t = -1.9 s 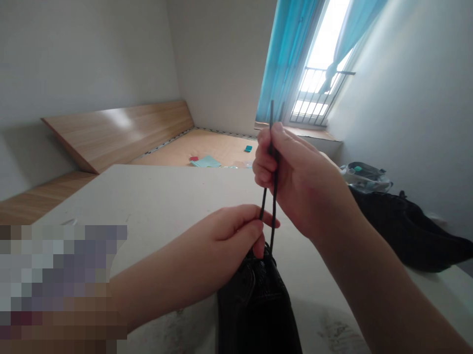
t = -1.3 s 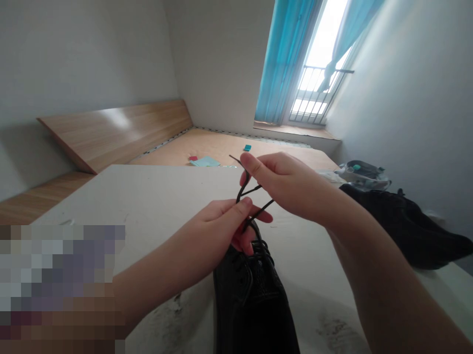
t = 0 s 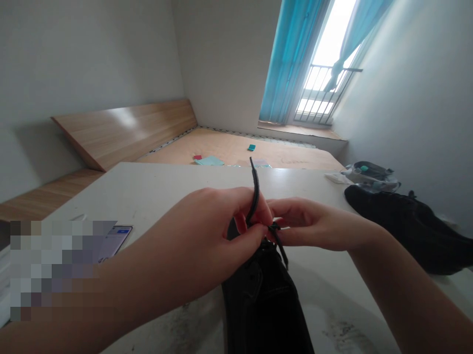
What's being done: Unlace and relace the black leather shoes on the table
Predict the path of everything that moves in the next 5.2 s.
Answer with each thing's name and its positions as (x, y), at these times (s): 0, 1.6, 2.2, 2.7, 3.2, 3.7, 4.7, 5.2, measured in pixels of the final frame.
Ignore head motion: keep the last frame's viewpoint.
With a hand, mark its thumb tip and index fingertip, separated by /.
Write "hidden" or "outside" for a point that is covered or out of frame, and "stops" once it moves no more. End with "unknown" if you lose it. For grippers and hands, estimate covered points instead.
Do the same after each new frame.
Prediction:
black shoelace: (266, 231) (268, 256) (267, 248) (259, 234) (253, 234) (261, 225) (255, 224) (253, 220)
left hand: (265, 226)/(266, 233) (215, 259)/(189, 270) (252, 268)/(244, 271) (238, 237)/(233, 250) (234, 251)/(220, 268) (263, 229)/(256, 244) (260, 219)/(251, 232) (253, 228)/(252, 222)
right hand: (270, 242)/(260, 238) (344, 248)/(356, 249) (278, 259)/(281, 252) (272, 234)/(286, 245) (276, 233)/(278, 249) (272, 225)/(262, 236) (254, 230)/(250, 233) (255, 230)/(257, 227)

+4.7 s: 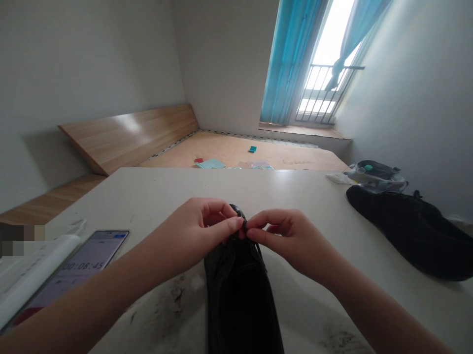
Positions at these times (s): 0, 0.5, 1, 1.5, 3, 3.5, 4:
black shoelace: (245, 228) (243, 224) (240, 228) (241, 233) (240, 241) (238, 230) (240, 235)
left hand: (248, 223)/(241, 237) (243, 233)/(243, 226) (242, 239)/(238, 255) (250, 223)/(237, 246) (231, 224)/(232, 233) (215, 246)/(216, 251) (221, 246)/(213, 264)
right hand: (244, 234)/(241, 237) (243, 235)/(247, 231) (240, 236)/(241, 235) (239, 233)/(248, 238) (239, 228)/(241, 238) (248, 217)/(248, 224) (246, 224)/(243, 227)

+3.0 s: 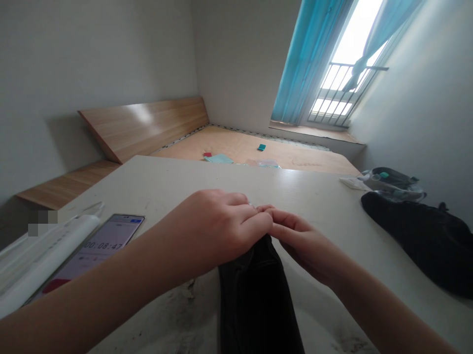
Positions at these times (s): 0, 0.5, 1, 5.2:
black shoelace: (263, 236) (258, 226) (261, 231) (357, 195)
left hand: (256, 218)/(255, 228) (235, 239)/(236, 244) (242, 240)/(233, 256) (218, 267)/(212, 262)
right hand: (261, 223)/(262, 233) (268, 213)/(267, 220) (269, 220)/(264, 223) unknown

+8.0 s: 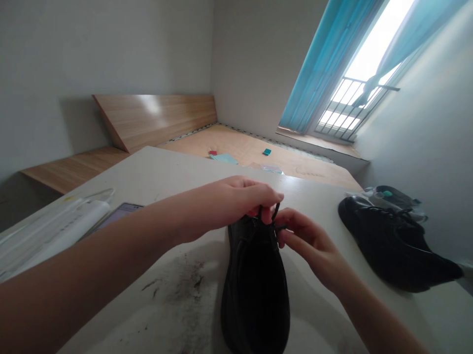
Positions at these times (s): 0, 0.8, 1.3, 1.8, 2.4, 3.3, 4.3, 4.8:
black shoelace: (274, 218) (275, 229) (264, 226) (255, 226) (259, 212) (262, 229) (265, 214) (272, 190)
left hand: (285, 195)/(273, 220) (263, 223)/(254, 226) (276, 197)/(261, 216) (295, 159)/(257, 215) (257, 209)/(252, 222) (257, 212)/(255, 223) (268, 203)/(259, 215) (266, 197)/(247, 209)
right hand: (278, 230)/(270, 223) (334, 215)/(330, 224) (287, 218)/(276, 225) (275, 225)/(276, 232) (262, 202)/(263, 208) (292, 271)/(276, 261) (266, 203)/(276, 219) (294, 182)/(305, 191)

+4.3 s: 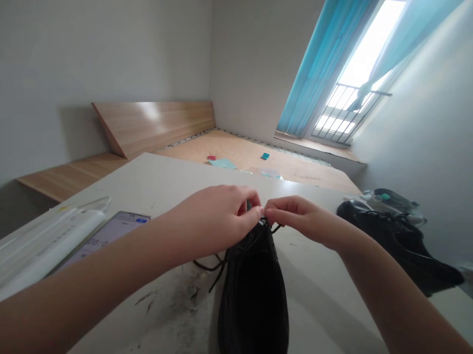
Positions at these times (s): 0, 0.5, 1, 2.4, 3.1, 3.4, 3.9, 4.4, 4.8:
black leather shoe: (253, 281) (254, 277) (255, 272) (255, 272) (255, 272) (255, 272) (255, 272) (259, 282) (253, 291)
black shoelace: (262, 222) (268, 198) (234, 238) (289, 141) (282, 175) (300, 186) (307, 216) (294, 240) (286, 222)
left hand: (264, 211)/(256, 223) (262, 205)/(244, 217) (264, 129)/(227, 199) (246, 143)/(238, 172) (273, 156)/(267, 199) (319, 223)/(313, 250) (307, 262)/(303, 261) (248, 254)/(253, 235) (253, 221)/(248, 227)
right hand: (263, 211)/(273, 227) (290, 190)/(302, 198) (262, 213)/(257, 219) (340, 151)/(349, 166) (280, 200)/(275, 191) (286, 203)/(278, 186) (289, 189)/(285, 187) (280, 210)/(280, 217) (263, 261)/(257, 275)

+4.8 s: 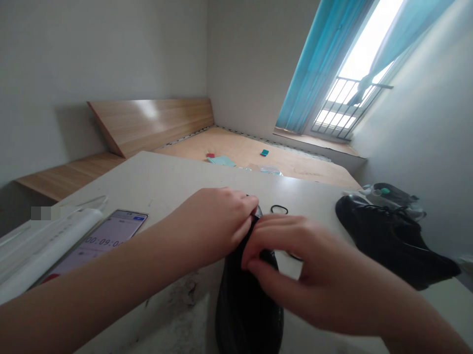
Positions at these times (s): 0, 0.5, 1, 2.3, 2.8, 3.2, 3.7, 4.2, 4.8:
black leather shoe: (248, 285) (246, 284) (246, 283) (249, 282) (246, 291) stops
black insole: hidden hidden hidden (281, 184) (262, 239) (258, 233) (258, 236) (262, 247) (262, 249)
left hand: (248, 217)/(244, 222) (226, 228)/(233, 225) (222, 230)/(220, 236) (234, 229)/(246, 236) (247, 239)/(247, 231) (238, 229)/(231, 233) (244, 217)/(239, 228) (246, 217)/(235, 229) (258, 243)/(250, 223)
right hand: (257, 255)/(252, 270) (237, 280)/(244, 243) (250, 269)/(239, 235) (311, 164)/(312, 177) (274, 212)/(269, 215) (253, 235)/(240, 232) (289, 255)/(251, 236) (284, 259)/(247, 262) (290, 238)/(268, 229)

